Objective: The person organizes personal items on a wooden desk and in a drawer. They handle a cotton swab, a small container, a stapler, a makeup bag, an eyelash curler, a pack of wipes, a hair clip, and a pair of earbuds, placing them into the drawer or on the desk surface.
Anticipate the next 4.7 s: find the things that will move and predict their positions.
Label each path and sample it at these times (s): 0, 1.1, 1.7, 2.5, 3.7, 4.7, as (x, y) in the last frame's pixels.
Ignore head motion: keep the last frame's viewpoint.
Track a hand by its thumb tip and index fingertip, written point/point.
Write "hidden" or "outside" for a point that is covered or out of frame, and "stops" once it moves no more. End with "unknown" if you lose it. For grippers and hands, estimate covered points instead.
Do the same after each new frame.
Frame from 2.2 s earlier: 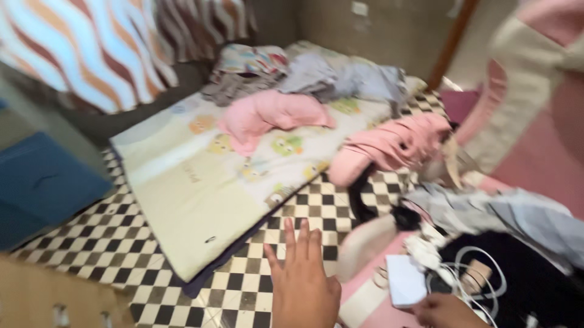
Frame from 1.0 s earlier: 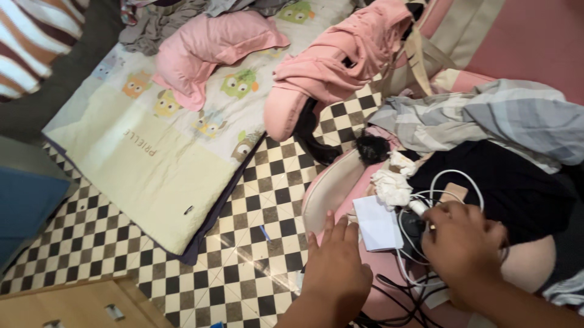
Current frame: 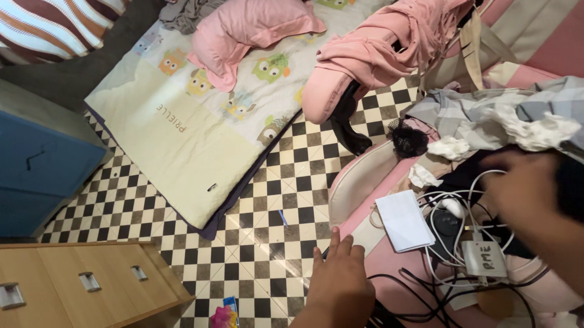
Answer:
white earbud charging case: (453, 207) (382, 239) (388, 251) (393, 249) (362, 240) outside
pair of white earbuds: hidden hidden hidden hidden (460, 182) outside
folded white paper: (404, 220) (407, 223) (417, 259) (415, 248) (415, 248) hidden
left hand: (362, 280)/(357, 257) (396, 254)/(386, 235) (398, 268)/(391, 246) (402, 262)/(390, 239) (356, 258)/(351, 242) outside
right hand: (483, 182)/(486, 169) (410, 222)/(405, 222) (428, 264)/(409, 225) (430, 219)/(433, 212) (457, 181)/(461, 184) outside

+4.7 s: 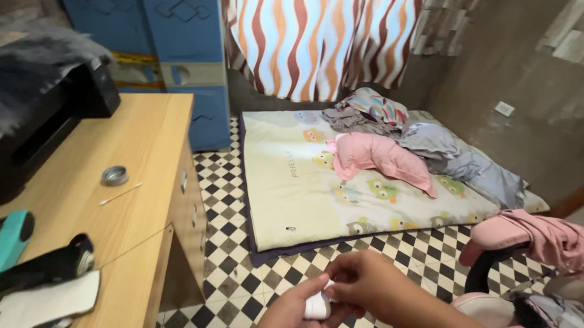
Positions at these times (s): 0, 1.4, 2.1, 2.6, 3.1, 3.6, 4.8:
white earbud charging case: (316, 306) (268, 222) (223, 176) (195, 172) (180, 176) (176, 152) (126, 155)
pair of white earbuds: (328, 287) (272, 205) (229, 166) (203, 161) (185, 165) (190, 158) (144, 157)
left hand: (323, 278)/(340, 278) (264, 197)/(265, 201) (221, 159)/(221, 160) (190, 158)/(193, 156) (174, 161)/(176, 161) (191, 147)/(190, 146) (139, 148)/(130, 145)
right hand: (329, 293)/(329, 287) (309, 183)/(301, 184) (249, 162)/(245, 168) (220, 151)/(216, 157) (207, 156)/(204, 165) (228, 173)/(227, 180) (204, 200)/(207, 202)

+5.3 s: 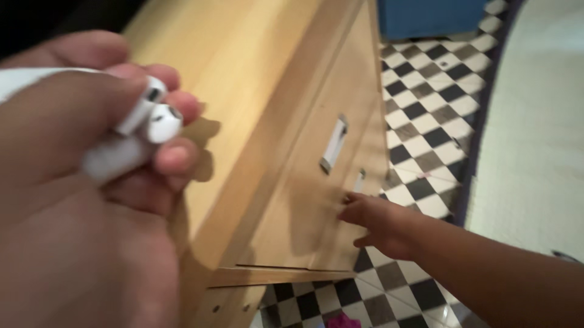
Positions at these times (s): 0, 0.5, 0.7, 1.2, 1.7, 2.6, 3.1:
white earbud charging case: (78, 118) hidden hidden hidden hidden (249, 151) (274, 154)
wooden drawer with metal handle: (359, 184) (359, 184) (340, 162) (338, 139) (346, 144) (421, 149) (428, 156)
left hand: (122, 85)/(105, 55) (157, 89)/(153, 68) (183, 75)/(182, 53) outside outside (264, 169)/(264, 153) (274, 172)/(279, 154)
right hand: (340, 212)/(344, 200) (333, 204)/(328, 198) (322, 187)/(320, 181) (356, 103)/(350, 132) (458, 84)/(465, 8) outside outside

